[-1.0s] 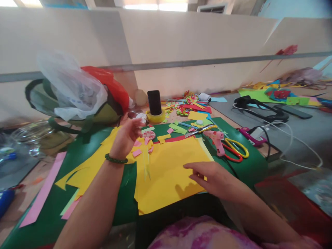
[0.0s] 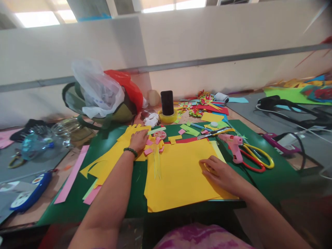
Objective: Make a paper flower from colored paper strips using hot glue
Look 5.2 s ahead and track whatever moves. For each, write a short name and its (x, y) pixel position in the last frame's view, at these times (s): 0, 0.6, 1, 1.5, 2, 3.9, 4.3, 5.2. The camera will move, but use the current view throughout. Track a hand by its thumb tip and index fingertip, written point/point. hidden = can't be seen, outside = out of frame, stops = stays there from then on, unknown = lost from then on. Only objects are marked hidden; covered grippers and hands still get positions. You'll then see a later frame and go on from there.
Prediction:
left hand: (147, 135)/(148, 131) (148, 135)/(149, 135) (144, 131)/(145, 132) (134, 133)/(131, 129) (140, 126)/(138, 122) (147, 130)/(147, 123) (147, 130)/(147, 124) (145, 129)/(147, 126)
right hand: (204, 169)/(199, 165) (204, 170)/(198, 164) (207, 176)/(201, 171) (208, 178)/(201, 174) (225, 156)/(218, 158) unknown

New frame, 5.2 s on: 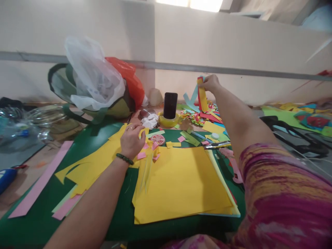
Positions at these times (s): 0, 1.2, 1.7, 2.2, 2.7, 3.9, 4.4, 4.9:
red paper strip: (199, 97) (201, 95) (190, 119) (177, 126) (191, 143) (204, 219) (205, 210) (205, 208)
bunch of yellow and blue paper strips: (202, 96) (206, 94) (198, 112) (192, 123) (195, 126) stops
left hand: (143, 131)/(145, 127) (153, 129)/(153, 125) (198, 111)/(193, 114) (181, 124)/(176, 125) (191, 145)/(187, 144) (218, 208)/(213, 212) (226, 215)/(214, 205) (226, 215)/(215, 206)
right hand: (196, 83)/(201, 84) (209, 75)/(211, 82) (198, 89)/(203, 100) (200, 104)/(203, 104) (198, 173)/(189, 172) (205, 194)/(205, 181) (208, 190)/(208, 183) (208, 187)/(207, 183)

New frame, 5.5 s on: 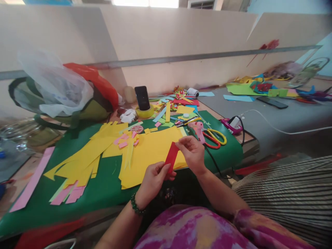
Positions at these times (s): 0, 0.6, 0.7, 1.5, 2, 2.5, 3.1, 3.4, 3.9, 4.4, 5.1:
red paper strip: (171, 158) (168, 160) (168, 160) (156, 159) (159, 161) stops
yellow utility knife: (189, 121) (189, 121) (189, 121) (189, 121) (189, 121) (189, 121) (189, 121) (189, 121) (189, 121) (203, 116) (226, 156)
left hand: (174, 162)/(173, 171) (174, 170)/(172, 179) (174, 170)/(171, 182) (160, 158)/(157, 167) (170, 176)/(169, 162) (170, 175)/(168, 163) (168, 175)/(167, 163) stops
right hand: (175, 142)/(179, 143) (172, 144)/(178, 144) (172, 144)/(178, 144) (166, 167)/(164, 156) (172, 159)/(168, 153) (217, 140)/(214, 140) (212, 137)/(212, 132) (212, 139)/(212, 130) (205, 117)/(200, 114) (211, 119)/(207, 118) (225, 163)/(218, 156)

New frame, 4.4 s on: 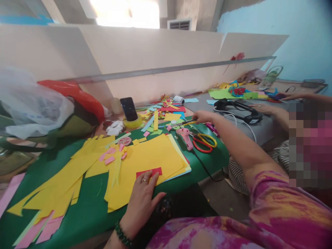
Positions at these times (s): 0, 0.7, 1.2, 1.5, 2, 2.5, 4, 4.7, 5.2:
red paper strip: (149, 173) (150, 172) (151, 176) (153, 177) (154, 170) (154, 171) (155, 172) (150, 171) (139, 142)
yellow utility knife: (189, 122) (212, 161) (189, 168) (188, 172) (189, 170) (187, 170) (188, 180) (164, 151) (164, 151)
left hand: (160, 189)/(158, 174) (160, 189)/(158, 173) (159, 186)/(157, 182) (158, 184)/(152, 169) (160, 182)/(155, 176) (159, 180)/(154, 178) (165, 198)/(159, 169) (147, 172)/(148, 178) (141, 138)/(138, 143)
right hand: (197, 124)/(193, 123) (212, 168)/(206, 161) (196, 171)/(193, 162) (194, 174)/(192, 165) (196, 174)/(194, 165) (193, 173)/(191, 164) (195, 179)/(196, 176) (152, 178)/(147, 168) (136, 149)/(138, 145)

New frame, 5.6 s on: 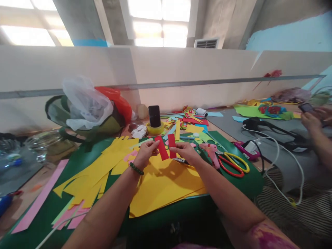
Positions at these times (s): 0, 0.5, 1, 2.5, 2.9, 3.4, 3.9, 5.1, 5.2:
red paper strip: (161, 147) (166, 150) (164, 148) (167, 157) (170, 158) (169, 155) (168, 158) stops
short red paper piece: (172, 145) (177, 159) (169, 160) stops
left hand: (164, 141)/(158, 147) (171, 149)/(169, 153) (168, 149)/(162, 149) (175, 161)/(171, 163) (174, 161)/(169, 164) (168, 158)/(169, 162) (170, 157)/(170, 163) (168, 161)/(165, 164) (168, 160)/(165, 163)
right hand: (168, 149)/(169, 151) (168, 159)/(170, 160) (170, 147)/(172, 144) (168, 155)/(171, 156) (168, 153)/(173, 154) (171, 152)/(174, 152) (168, 157)/(173, 155) stops

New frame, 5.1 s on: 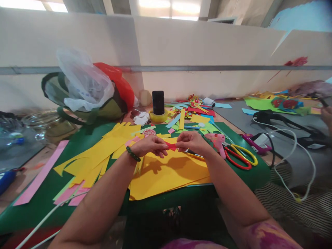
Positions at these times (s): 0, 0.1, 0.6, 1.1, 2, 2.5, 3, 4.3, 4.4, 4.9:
red paper strip: (171, 146) (171, 146) (172, 146) (169, 139) (164, 131) (161, 133) (165, 136) (169, 140) stops
scissors with red and yellow handles: (238, 154) (238, 154) (238, 154) (238, 154) (235, 151) (253, 157) hidden (207, 166) (210, 169) (205, 190)
left hand: (171, 148)/(167, 151) (171, 147)/(167, 150) (174, 145)/(169, 148) (170, 141)/(163, 145) (172, 134)/(168, 135) (171, 135)/(170, 136) (175, 140)/(174, 141) (181, 149)/(178, 151) (178, 144)/(176, 148) (179, 145)/(177, 149)
right hand: (172, 146)/(178, 143) (172, 146)/(178, 143) (172, 145)/(177, 143) (173, 140)/(179, 138) (241, 152)/(236, 145) (257, 164)/(255, 151) unknown

